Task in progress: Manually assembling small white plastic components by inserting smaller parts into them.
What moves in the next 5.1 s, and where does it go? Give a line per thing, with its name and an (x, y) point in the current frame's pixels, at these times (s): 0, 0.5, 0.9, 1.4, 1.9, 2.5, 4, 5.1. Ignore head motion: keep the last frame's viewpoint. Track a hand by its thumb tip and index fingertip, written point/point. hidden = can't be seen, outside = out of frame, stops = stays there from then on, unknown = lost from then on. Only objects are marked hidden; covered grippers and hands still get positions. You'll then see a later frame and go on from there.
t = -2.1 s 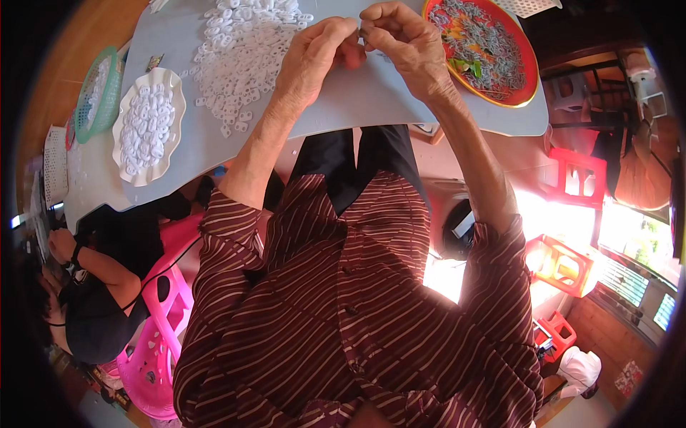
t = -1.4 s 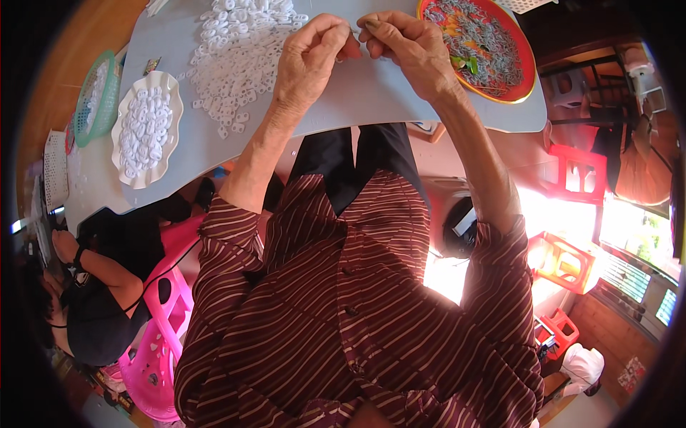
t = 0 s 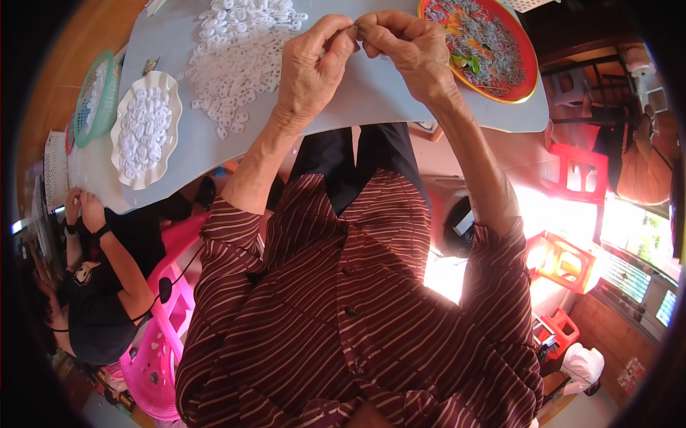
left hand: (350, 34)/(352, 26) (345, 26)/(347, 20) (348, 32)/(350, 23) (347, 36)/(347, 26) (353, 38)/(352, 31) (343, 29)/(352, 36) (350, 41)/(352, 30) (347, 40)/(349, 40)
right hand: (366, 27)/(359, 28) (361, 26)/(356, 27) (364, 25)/(358, 28) (364, 30)/(358, 29) (364, 35)/(359, 28) (362, 28)/(356, 29) (366, 31)/(364, 41) (366, 39)/(360, 36)

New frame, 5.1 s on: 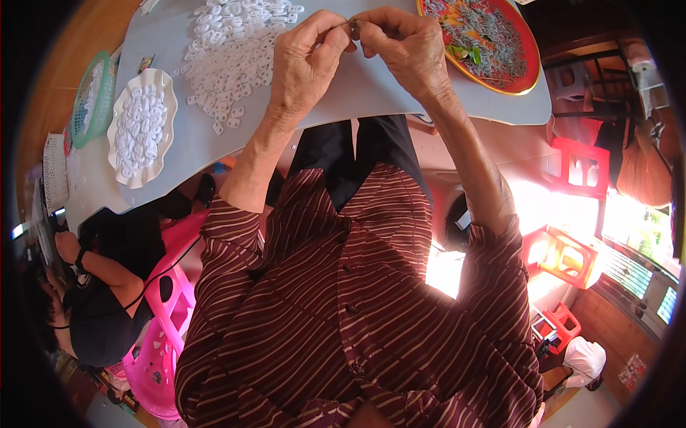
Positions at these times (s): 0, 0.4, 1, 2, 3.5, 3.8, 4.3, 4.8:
small metal wire spring: (350, 25) (351, 18) hidden hidden (361, 3) (357, 3) hidden hidden
left hand: (344, 32)/(347, 31) (339, 23)/(346, 25) (342, 12)/(342, 14) (347, 2)/(350, 9) (352, 11)/(355, 4) (344, 3)/(351, 2) outside/(352, 5) outside/(344, 7)
right hand: (364, 30)/(358, 27) (366, 14)/(357, 17) (387, 6)/(390, 11) (362, 13)/(360, 5) (370, 7)/(367, 6) (366, 4)/(361, 8) (369, 4)/(363, 7) outside/(403, 1)

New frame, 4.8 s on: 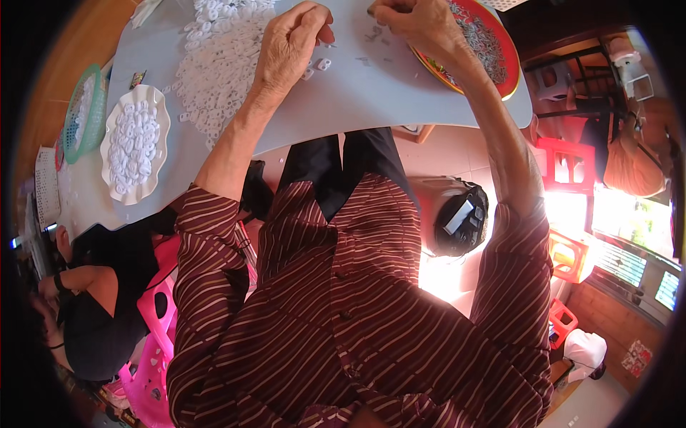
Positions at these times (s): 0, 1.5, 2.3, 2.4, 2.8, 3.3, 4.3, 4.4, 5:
left hand: (325, 9)/(331, 23) (323, 6)/(328, 21) (324, 5)/(328, 21) (324, 7)/(329, 23) (327, 9)/(331, 26) (333, 10)/(335, 27) (339, 23)/(343, 15) (338, 23)/(343, 16) (336, 17)/(343, 19)
right hand: (382, 10)/(387, 15) (373, 20)/(371, 19) (378, 15)/(380, 19) (376, 17)/(379, 19) (384, 22)/(386, 24) (376, 20)/(371, 17) (357, 19)/(355, 17) stops

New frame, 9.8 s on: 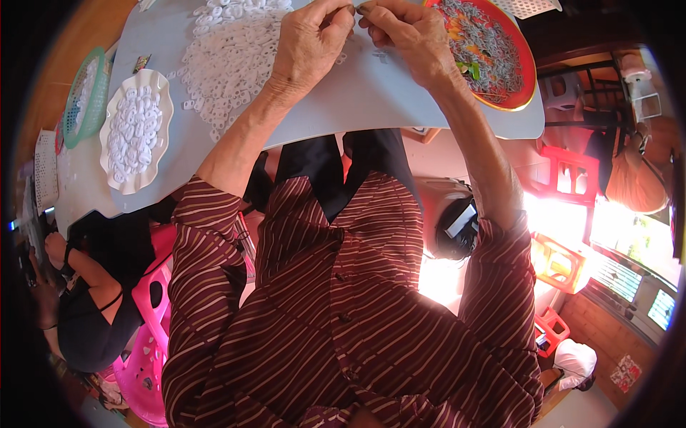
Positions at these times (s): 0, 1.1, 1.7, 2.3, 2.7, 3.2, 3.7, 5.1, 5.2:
small white plastic piece: (341, 58) (341, 58) (341, 58) (341, 58) (336, 60) (337, 73) (352, 75) (346, 84) (343, 85)
left hand: (348, 13)/(350, 10) (343, 28)/(340, 25) (339, 10)/(341, 8) (317, 103)/(324, 99) (323, 102)/(325, 96) (337, 77)/(337, 73) (339, 72)/(344, 77) (343, 83)/(352, 83) (344, 85)/(351, 84)
right hand: (372, 14)/(364, 17) (382, 13)/(385, 13) (407, 27)/(408, 23) (365, 68)/(356, 56) (356, 68)/(353, 59) (360, 81)/(353, 75) (360, 85)/(359, 76) (357, 24)/(360, 19) (360, 35)/(361, 33)

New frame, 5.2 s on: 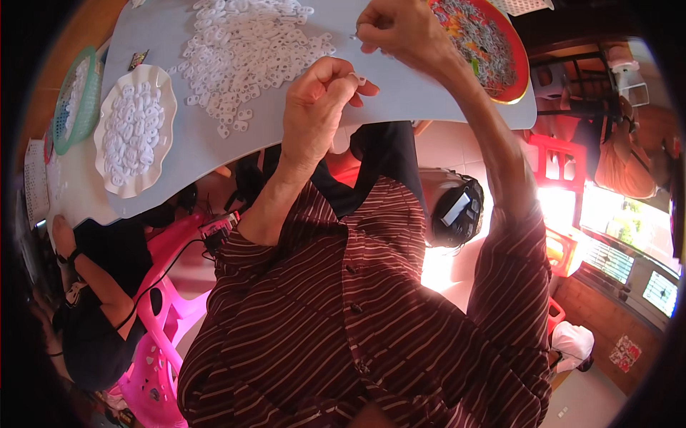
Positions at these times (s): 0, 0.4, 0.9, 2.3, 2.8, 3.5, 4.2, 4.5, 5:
small white plastic piece: (359, 79) (374, 82) (377, 81) (373, 81) (372, 79) (373, 79) (307, 8) hidden hidden
small metal wire spring: (354, 37) (375, 70) (375, 72) (371, 75) (372, 73) (372, 74) (367, 72) (365, 70) (360, 71)
left hand: (355, 79)/(360, 78) (362, 78)/(365, 84) (368, 81)/(368, 83) (372, 84)/(369, 84) (370, 82)/(370, 83) (368, 81)/(368, 80) (301, 8)/(294, 7) (306, 8)/(299, 7) (382, 7)/(380, 3)
right hand: (366, 30)/(367, 28) (386, 62)/(372, 62) (385, 68)/(380, 56) (377, 72)/(374, 76) (374, 69)/(374, 73) (375, 73)/(375, 75) (373, 74)/(369, 69) (370, 73)/(367, 68) (366, 75)/(365, 68)

